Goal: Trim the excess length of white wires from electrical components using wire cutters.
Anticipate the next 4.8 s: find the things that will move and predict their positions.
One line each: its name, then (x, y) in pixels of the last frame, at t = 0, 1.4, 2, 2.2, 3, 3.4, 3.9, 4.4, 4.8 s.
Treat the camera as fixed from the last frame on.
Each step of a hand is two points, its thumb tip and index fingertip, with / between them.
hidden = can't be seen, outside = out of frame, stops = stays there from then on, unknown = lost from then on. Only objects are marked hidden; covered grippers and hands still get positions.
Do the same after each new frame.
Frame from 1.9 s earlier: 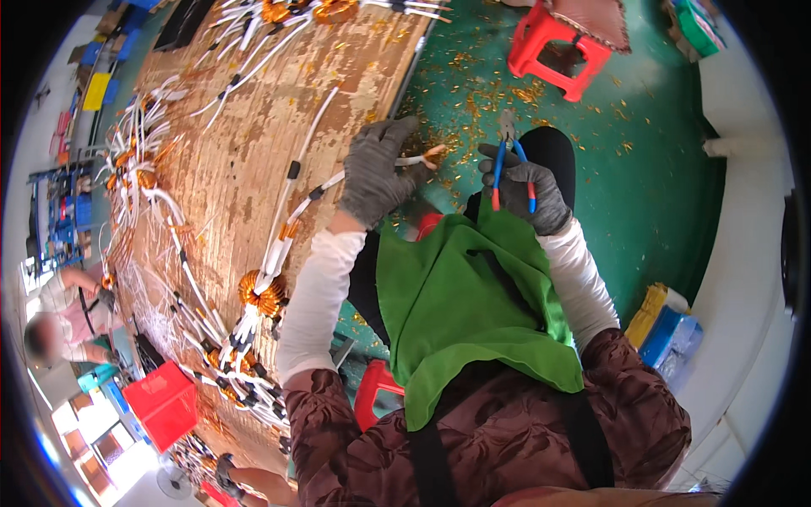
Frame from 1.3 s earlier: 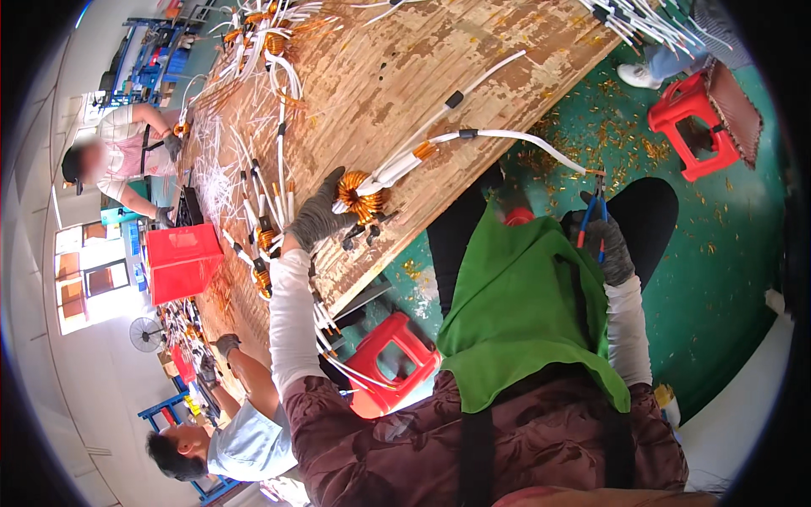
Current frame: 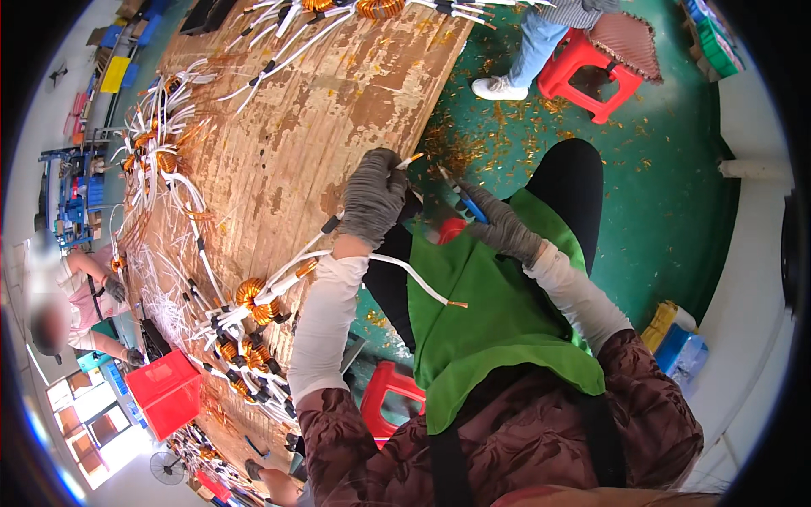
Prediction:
blue-handled wire cutters: (465, 199) (438, 186) (444, 177) (445, 192) (459, 188) (500, 188) (517, 197) (504, 197) (605, 137)
copper coil with white wires: (257, 300) (258, 300) (256, 302) (256, 302) (258, 299) (254, 307) (252, 313) (275, 265) (308, 225)
left hand: (401, 168)/(398, 158) (404, 170)/(404, 164) (400, 178)/(406, 177) (405, 181)/(409, 178) (432, 189)/(418, 186) (435, 178)/(441, 170) (321, 268)/(318, 246) (298, 238)/(293, 229) (359, 195)/(356, 177)
right hand: (470, 230)/(461, 181) (450, 210)/(433, 169) (448, 183)/(433, 136) (450, 205)/(436, 167) (465, 206)/(457, 185) (498, 204)/(489, 186) (515, 208)/(504, 198) (509, 212)/(496, 193) (587, 165)/(593, 129)

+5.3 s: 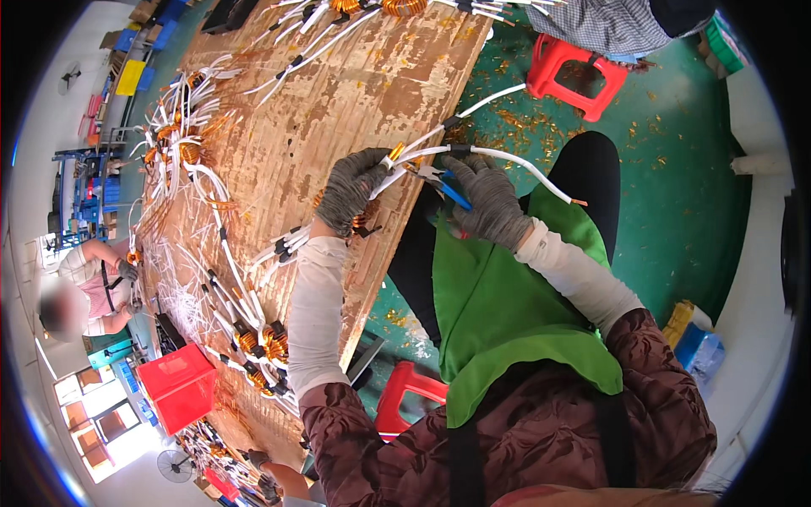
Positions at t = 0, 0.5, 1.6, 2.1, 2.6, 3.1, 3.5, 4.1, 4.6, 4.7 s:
blue-handled wire cutters: (445, 185) (453, 192) (460, 183) (447, 181) (444, 177) (436, 171) (437, 169) (421, 182) stops
left hand: (389, 170)/(394, 157) (390, 167)/(396, 151) (379, 185)/(381, 164) (394, 170)/(398, 158) (394, 165)/(397, 157) (390, 167)/(397, 155) (392, 165)/(398, 155) (389, 158)/(392, 150) (392, 162)/(390, 153) (390, 169)/(390, 158)
right hand: (461, 207)/(452, 159) (481, 218)/(435, 202) (474, 204)/(465, 165) (460, 201)/(449, 156) (460, 196)/(445, 153) (448, 179)/(427, 148) (453, 182)/(429, 146) (431, 197)/(427, 161) (423, 207)/(426, 191) (428, 202)/(429, 178)

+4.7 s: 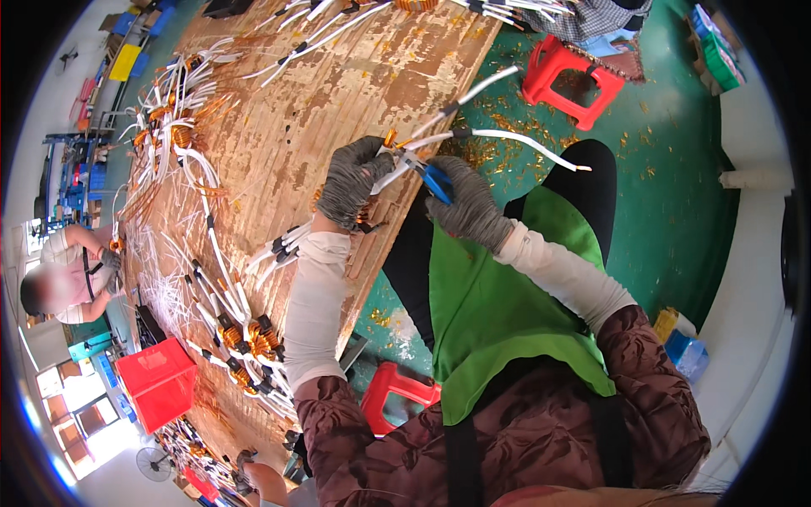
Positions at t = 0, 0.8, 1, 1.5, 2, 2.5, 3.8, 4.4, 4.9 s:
blue-handled wire cutters: (430, 175) (440, 158) (437, 162) (435, 178) (497, 162) (487, 169) (436, 165) (415, 154) (436, 158)
copper coil with white wires: (337, 203) (346, 224) (351, 223) (343, 212) (345, 213) (353, 218) (343, 206) stops
left hand: (396, 161)/(395, 150) (390, 176)/(391, 173) (387, 170)/(385, 173) (410, 171)/(397, 169) (432, 171)/(396, 174) (396, 169)/(400, 157) (392, 157)/(390, 145) (387, 162)/(391, 156) (394, 157)/(399, 157)
right hand: (432, 197)/(434, 173) (449, 164)/(422, 128) (445, 172)/(425, 136) (443, 212)/(430, 190) (490, 168)/(485, 164) (499, 191)/(484, 144) (458, 191)/(451, 137) (436, 170)/(420, 137) (452, 168)/(430, 124)

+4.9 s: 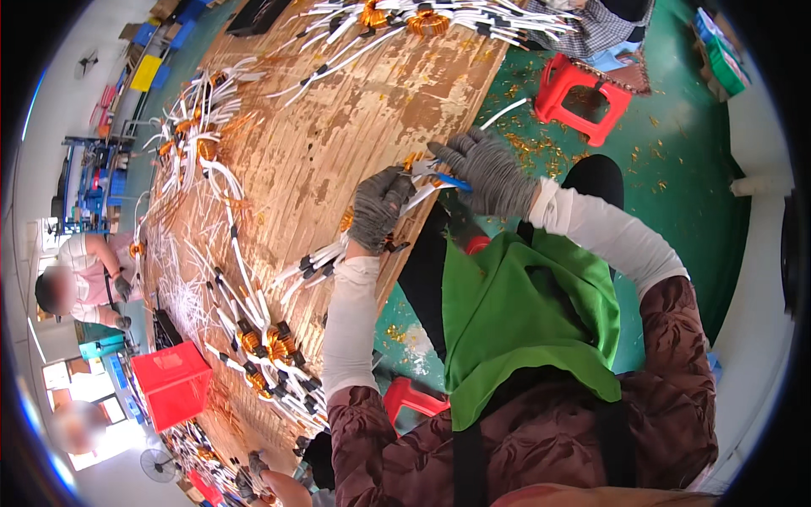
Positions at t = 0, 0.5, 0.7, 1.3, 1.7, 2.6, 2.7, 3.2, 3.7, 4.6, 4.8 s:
blue-handled wire cutters: (445, 179) (443, 188) (448, 185) (543, 143) (484, 177) (474, 192) (468, 201) (448, 206) (446, 203) (444, 201) (449, 193)
left hand: (407, 179)/(411, 178) (411, 184)/(407, 174) (428, 180)/(412, 175) (445, 197)/(423, 177) (424, 198)/(416, 180) (400, 194)/(394, 191) (395, 194)/(391, 190) (404, 196)/(396, 188) (407, 197)/(397, 191) (405, 194)/(402, 188) (407, 196)/(406, 190)
right hand: (461, 188)/(439, 148) (453, 215)/(443, 194) (459, 217)/(447, 186) (534, 166)/(535, 133) (496, 201)/(481, 163) (483, 217)/(469, 181) (481, 224)/(464, 183) (468, 228)/(449, 187) (466, 222)/(451, 183) (454, 222)/(441, 199) (463, 206)/(436, 170)

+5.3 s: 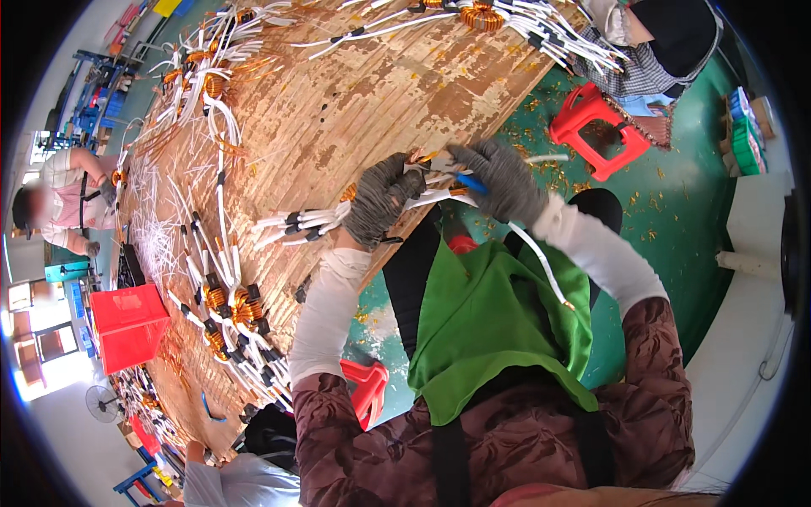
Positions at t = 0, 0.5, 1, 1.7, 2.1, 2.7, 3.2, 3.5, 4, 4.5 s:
blue-handled wire cutters: (465, 179) (473, 206) (501, 191) (458, 185) (452, 181) (586, 181) (577, 200) (568, 204) (477, 127) (495, 204)
copper coil with white wires: (359, 205) (363, 206) (365, 203) (370, 219) (362, 209) (364, 210) (336, 160) (348, 174) (355, 198) (362, 201)
left hand: (422, 177)/(425, 173) (460, 192)/(430, 184) (463, 199)/(426, 195) (424, 183)/(425, 177) (425, 189)/(427, 187) (365, 202)/(364, 172) (336, 177)/(328, 147) (347, 177)/(335, 163) (369, 227)/(350, 208) (370, 209)/(356, 191)
right hand: (472, 186)/(456, 152) (479, 227)/(462, 202) (492, 218)/(480, 193) (445, 188)/(441, 177) (438, 190)/(443, 173) (587, 190)/(575, 168) (577, 215)/(557, 194) (570, 219)/(554, 198) (484, 149)/(476, 126) (484, 214)/(483, 196)

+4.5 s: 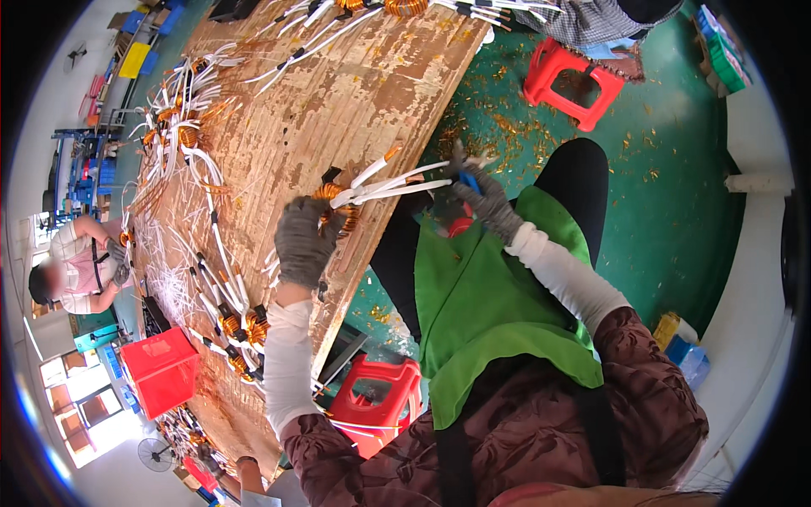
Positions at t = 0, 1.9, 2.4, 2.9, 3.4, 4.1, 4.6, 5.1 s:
blue-handled wire cutters: (466, 180) (399, 188) (419, 189) (483, 146) (427, 172) (427, 159) (414, 164) (408, 193)
left hand: (343, 214)/(326, 201) (371, 157)/(374, 152) (404, 173)/(387, 166) (404, 171)/(382, 165) (372, 168)/(380, 156) (375, 164)/(383, 155) (371, 160)/(378, 153) (384, 170)/(379, 159)
right hand: (456, 193)/(453, 175) (399, 194)/(391, 199) (418, 203)/(409, 199) (468, 164)/(458, 149) (443, 195)/(432, 149) (446, 169)/(416, 131) (434, 173)/(415, 136) (410, 207)/(404, 207)

